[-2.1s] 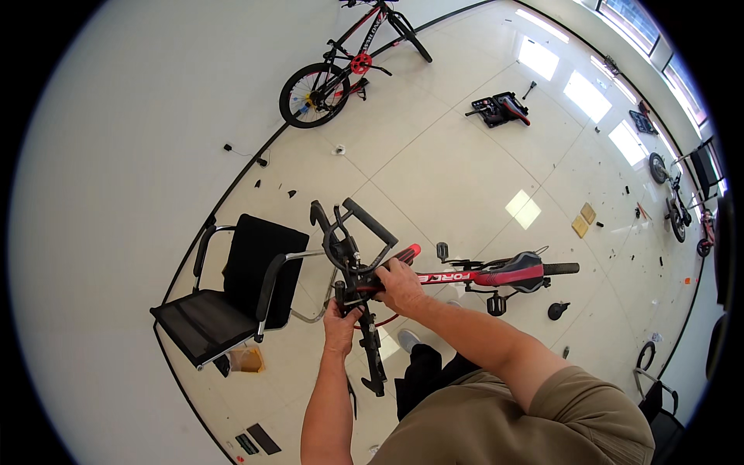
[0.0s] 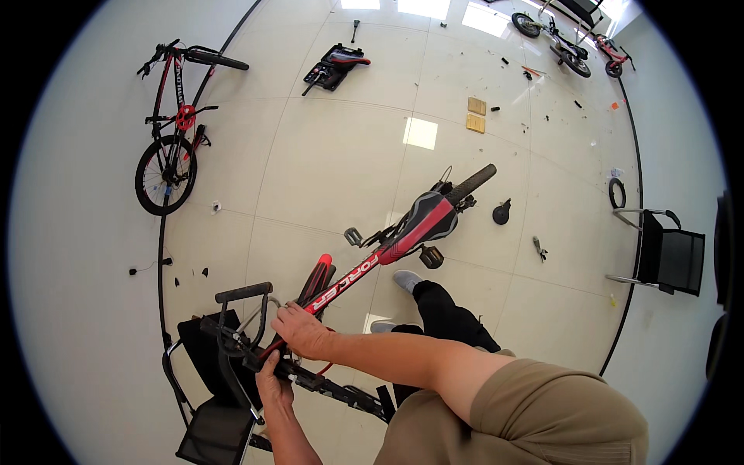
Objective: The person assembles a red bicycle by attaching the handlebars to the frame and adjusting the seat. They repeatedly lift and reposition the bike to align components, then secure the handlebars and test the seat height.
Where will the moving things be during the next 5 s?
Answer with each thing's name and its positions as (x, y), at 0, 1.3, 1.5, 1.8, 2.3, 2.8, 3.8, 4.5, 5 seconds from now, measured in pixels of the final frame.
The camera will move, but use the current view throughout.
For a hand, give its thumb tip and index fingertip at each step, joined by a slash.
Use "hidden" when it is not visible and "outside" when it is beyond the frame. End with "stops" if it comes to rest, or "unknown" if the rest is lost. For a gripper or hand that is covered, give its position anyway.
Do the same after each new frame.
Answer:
red and black bicycle with aero handlebars: (355, 277) (371, 253) (387, 251) (378, 247) (375, 245) (378, 243) stops
left hand: (276, 351)/(273, 347) (271, 295)/(279, 288) (279, 302)/(289, 295) (266, 308)/(277, 303) (264, 304)/(271, 301) (264, 291)/(276, 284) stops
right hand: (289, 339)/(280, 326) (509, 401)/(510, 399) (519, 380)/(522, 375) (540, 356)/(544, 349) (528, 366)/(532, 360) (515, 371)/(520, 365) stops

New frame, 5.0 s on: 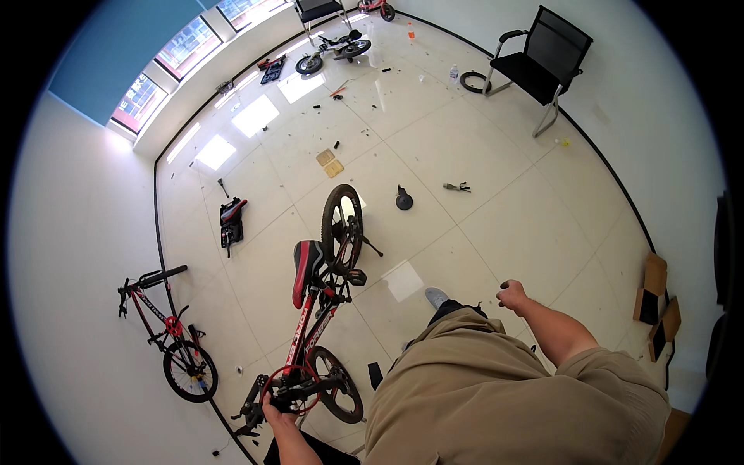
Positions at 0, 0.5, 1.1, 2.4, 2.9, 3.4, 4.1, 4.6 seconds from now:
red and black bicycle with aero handlebars: (312, 308) (312, 307) (306, 329) (300, 344) (298, 343) (301, 341) (297, 336) (308, 336)
left hand: (267, 392)/(273, 384) (268, 392)/(275, 383) (277, 388)/(278, 388) (278, 395)/(281, 395) (276, 394)/(279, 395) (279, 393)/(281, 394) (276, 391)/(279, 392) (285, 404)/(287, 404)
right hand: (499, 296)/(502, 288) (498, 296)/(502, 287) (509, 295)/(508, 287) (491, 279)/(489, 270) (491, 282)/(489, 272) (491, 283)/(488, 274) (484, 282)/(483, 273) (494, 269)/(493, 260)

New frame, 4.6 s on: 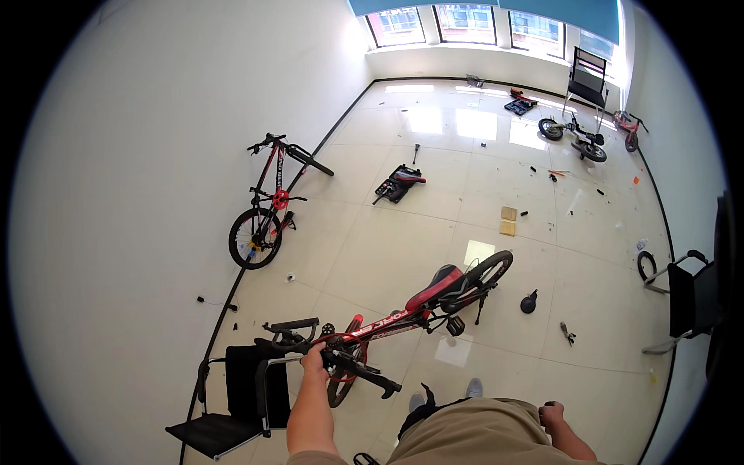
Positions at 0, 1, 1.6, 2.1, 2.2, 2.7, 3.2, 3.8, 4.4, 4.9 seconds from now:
red and black bicycle with aero handlebars: (395, 321) (400, 315) (408, 307) (406, 307) (416, 304) (465, 276) (503, 271) (513, 273) (517, 275) (529, 284)
left hand: (324, 342)/(323, 343) (319, 355)/(320, 355) (319, 352)/(325, 356) (316, 353)/(320, 356) (321, 349)/(326, 353) (373, 313)/(374, 314) (422, 309)/(418, 312) (433, 293)/(432, 290) (441, 298)/(442, 295) (472, 333)/(473, 335)
right hand: (540, 410)/(544, 404) (468, 313)/(474, 311) (442, 288)/(450, 292) (450, 288)/(456, 291) (458, 286)/(464, 289) (504, 264)/(508, 270) (538, 257)/(543, 262) (561, 378)/(562, 378) (564, 407)/(565, 407) (609, 375)/(608, 375)

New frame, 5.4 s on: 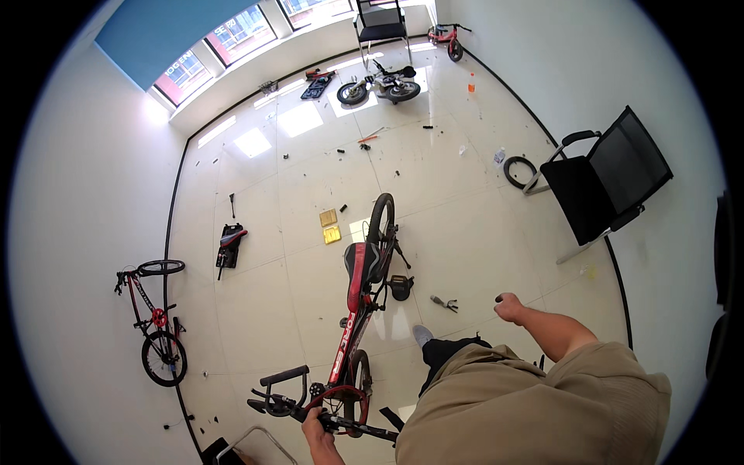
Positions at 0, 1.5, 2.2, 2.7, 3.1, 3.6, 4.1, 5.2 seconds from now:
red and black bicycle with aero handlebars: (352, 323) (358, 315) (360, 309) (357, 319) (351, 330) (367, 335) (376, 325) (394, 333)
left hand: (317, 408)/(318, 406) (323, 402)/(326, 401) (324, 394)/(325, 391) (327, 394)/(329, 390) (335, 407)/(334, 407) (355, 416)/(351, 415) (375, 418)/(369, 418) (456, 429)/(446, 433)
right hand: (497, 309)/(497, 302) (488, 290)/(486, 286) (499, 297)/(497, 293) (508, 302)/(506, 296) (505, 302)/(502, 296) (503, 301)/(500, 294) (498, 302)/(495, 296) (427, 298)/(429, 304)

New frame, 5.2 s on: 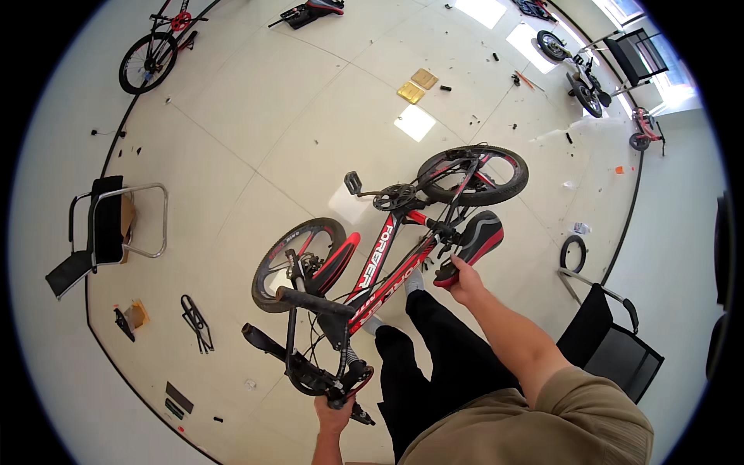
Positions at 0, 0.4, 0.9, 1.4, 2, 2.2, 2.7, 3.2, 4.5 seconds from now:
red and black bicycle with aero handlebars: (393, 250) (392, 243) (387, 237) (384, 206) (358, 200) (362, 198) (328, 219) (339, 204) (336, 195)
left hand: (352, 395)/(339, 390) (341, 371)/(326, 365) (315, 361)/(301, 353) (269, 301)/(264, 295) (265, 248)/(266, 244) (276, 233)/(274, 233) (281, 229)/(281, 235) (283, 224)/(271, 233) (271, 242)/(261, 243)
right hand: (453, 256)/(447, 260) (449, 233)/(440, 245) (431, 215)/(427, 218) (406, 256)/(400, 259) (294, 315)/(307, 265) (283, 287)/(289, 253) (288, 289)/(290, 257) (292, 279)/(296, 248) (298, 246)/(300, 229)

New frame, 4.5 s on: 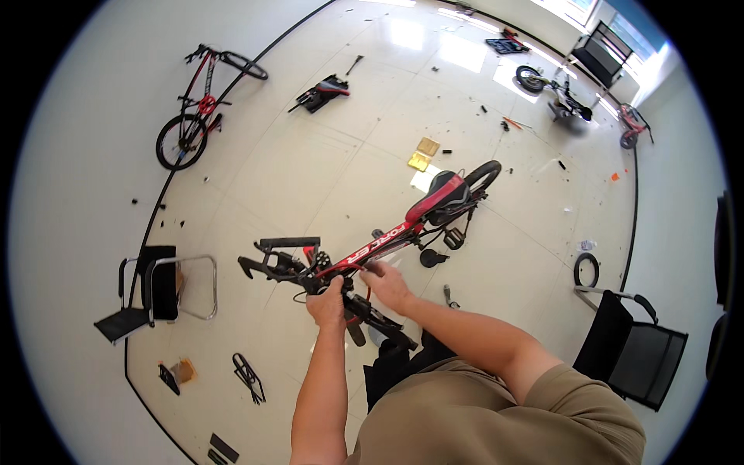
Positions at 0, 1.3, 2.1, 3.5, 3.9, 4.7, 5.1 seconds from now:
red and black bicycle with aero handlebars: (384, 244) (394, 252) (397, 251) (358, 289) (362, 289) (412, 238) (423, 235)
left hand: (338, 279)/(329, 281) (361, 298)/(340, 304) (353, 299)/(336, 298) (365, 305)/(352, 308) (371, 301)/(342, 296) (333, 297)/(341, 298) (323, 302)/(322, 294)
right hand: (359, 279)/(359, 269) (366, 295)/(352, 273) (357, 297)/(345, 280) (380, 280)/(368, 270) (386, 276)/(373, 266) (355, 292)/(349, 274) (335, 294)/(329, 281)

